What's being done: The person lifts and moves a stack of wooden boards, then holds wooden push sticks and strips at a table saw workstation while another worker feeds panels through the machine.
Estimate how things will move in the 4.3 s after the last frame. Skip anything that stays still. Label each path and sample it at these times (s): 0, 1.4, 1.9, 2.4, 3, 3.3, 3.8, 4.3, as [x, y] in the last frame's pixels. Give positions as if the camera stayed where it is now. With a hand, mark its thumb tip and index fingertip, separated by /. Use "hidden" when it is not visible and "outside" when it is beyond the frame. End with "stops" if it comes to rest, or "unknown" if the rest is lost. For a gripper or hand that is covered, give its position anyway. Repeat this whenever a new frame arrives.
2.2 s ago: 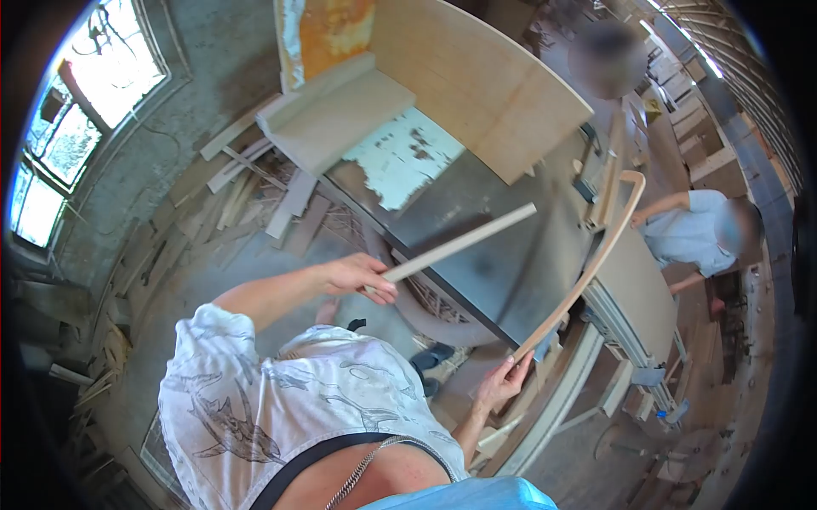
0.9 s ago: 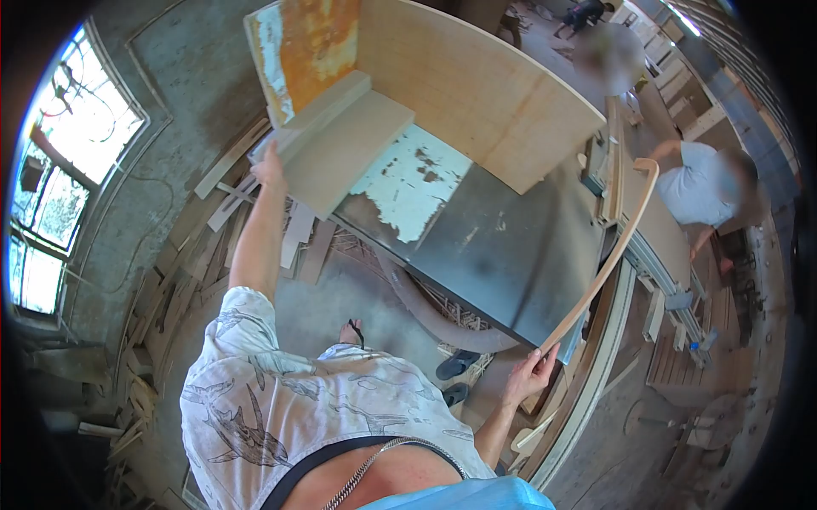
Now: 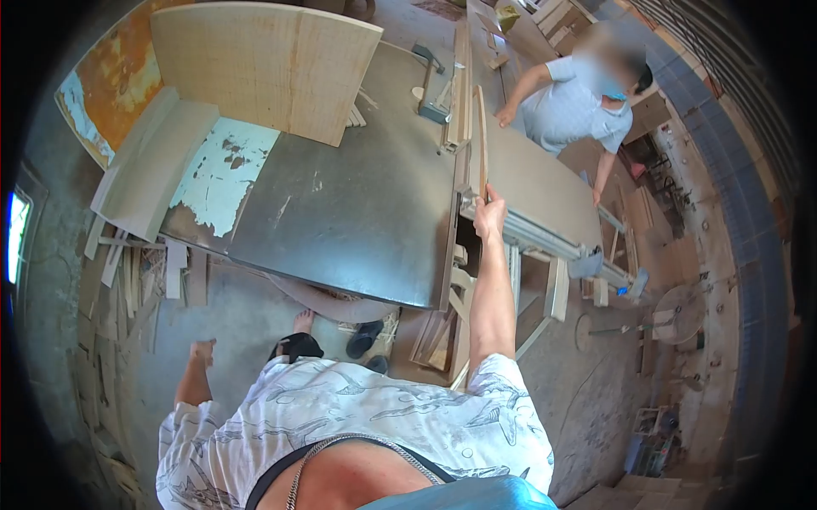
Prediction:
long wooden push stick with hooked end: [483, 147] [507, 243] [409, 177] [381, 137] [455, 197] [506, 230] [492, 166] [479, 210]
narrow fiberboard strip: hidden [425, 291] [143, 216] [118, 177] [127, 154] hidden hidden hidden
left hand: [215, 338]/[211, 346] [415, 345]/[412, 342] [126, 281]/[136, 276] [92, 224]/[103, 225] [92, 189]/[105, 203] [107, 202]/[90, 205] [155, 147]/[152, 146] [162, 135]/[157, 143]
right hand: [479, 201]/[488, 191] [455, 363]/[477, 347] [345, 309]/[371, 292] [322, 292]/[350, 276] [390, 336]/[416, 320] [468, 330]/[484, 315] [490, 237]/[501, 222] [471, 274]/[482, 259]

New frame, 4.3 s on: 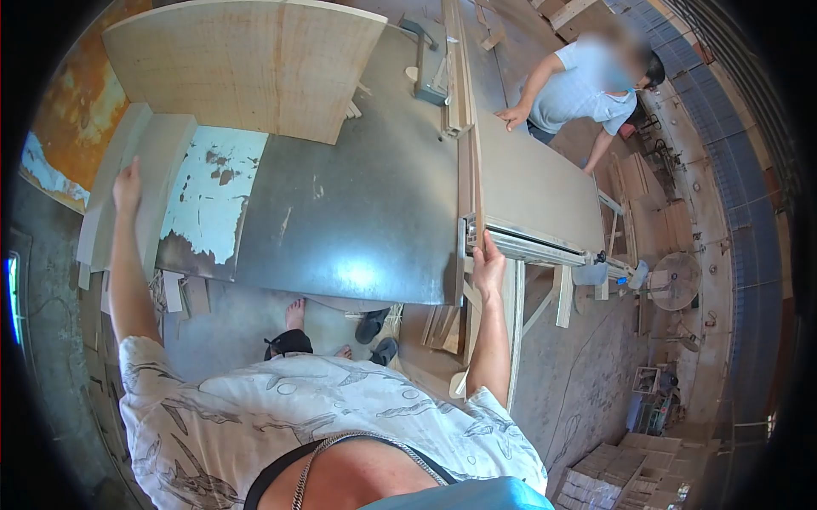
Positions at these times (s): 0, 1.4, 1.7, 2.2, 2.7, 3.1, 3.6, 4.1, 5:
long wooden push stick with hooked end: [477, 185] [473, 209] [430, 176] [438, 178] [494, 211] [525, 235] [503, 154] [495, 233] [513, 254]
narrow fiberboard strip: hidden [286, 295] [118, 260] [101, 206] [108, 177] hidden hidden hidden hidden
left hand: [137, 159]/[133, 167] [265, 365]/[273, 354] [111, 325]/[124, 319] [83, 272]/[96, 271] [87, 225]/[89, 233] [139, 308]/[148, 315] [227, 345]/[226, 351] [399, 342]/[392, 339] [395, 385]/[390, 380]
right hand: [476, 249]/[485, 233] [429, 353]/[450, 336] [377, 327]/[402, 304] [375, 335]/[402, 315] [436, 348]/[458, 332] [505, 316]/[516, 298] [503, 211]/[510, 196] [481, 320]/[493, 300] [471, 386]/[489, 370]

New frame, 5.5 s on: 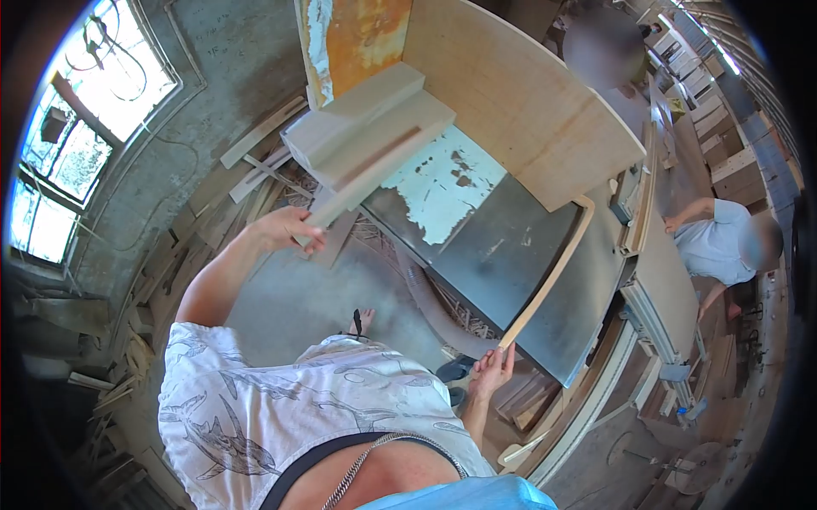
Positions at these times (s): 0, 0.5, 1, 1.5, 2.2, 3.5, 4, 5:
long wooden push stick with hooked end: [559, 265] [565, 262] [604, 294] [650, 323] [629, 304] [612, 325] [547, 284] [634, 350]
narrow fiberboard strip: [370, 177] [351, 133] [364, 113] hidden hidden hidden hidden hidden
narrow fiberboard strip: hidden hidden hidden hidden hidden [523, 342] [347, 174] [374, 131]
left hand: [319, 231]/[322, 231] [301, 163]/[310, 177] [331, 139]/[307, 147] [317, 237]/[315, 240] [443, 321]/[429, 318] [472, 382]/[469, 374] [299, 217]/[309, 217] [324, 152]/[282, 165]
right hand: [502, 349]/[512, 340] [505, 347]/[519, 338] [531, 381]/[546, 373] [610, 380]/[620, 373] [606, 345]/[616, 337] [540, 411]/[554, 401] [494, 362]/[503, 352] [554, 432]/[568, 423]

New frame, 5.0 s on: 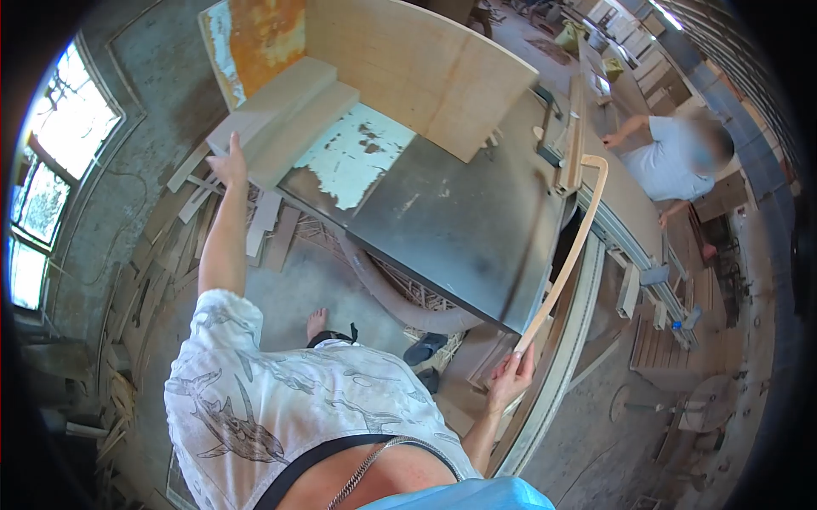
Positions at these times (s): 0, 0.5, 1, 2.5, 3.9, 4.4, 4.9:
long wooden push stick with hooked end: [577, 245] [588, 219] [575, 214] [515, 236] [593, 288] [601, 239] [582, 253]
narrow fiberboard strip: hidden hidden hidden [411, 240] [291, 108] hidden hidden
left hand: [236, 133]/[208, 156] [312, 122]/[304, 118] [297, 108]/[289, 112] [357, 292]/[360, 291] [244, 126]/[243, 144] [229, 135]/[244, 137] [224, 145]/[227, 159]
right hand: [517, 354]/[532, 342] [568, 287]/[577, 278] [566, 261]/[577, 252] [468, 336]/[480, 323] [525, 390]/[540, 380] [577, 307]/[588, 296] [565, 303]/[577, 293]

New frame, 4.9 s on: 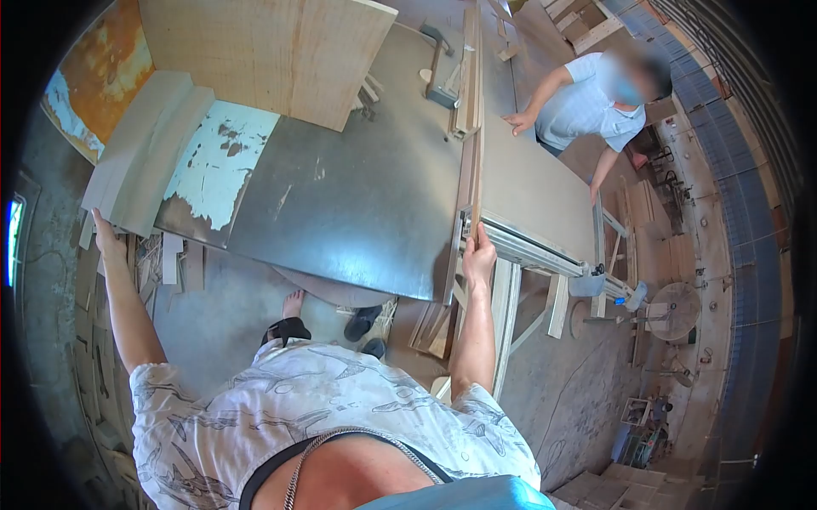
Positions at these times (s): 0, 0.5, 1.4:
long wooden push stick with hooked end: [477, 181] [471, 239] [449, 242]
left hand: [95, 210]/[105, 217] [364, 308]/[363, 308] [297, 345]/[301, 339]
right hand: [472, 239]/[482, 225] [449, 336]/[462, 320] [415, 352]/[431, 333]

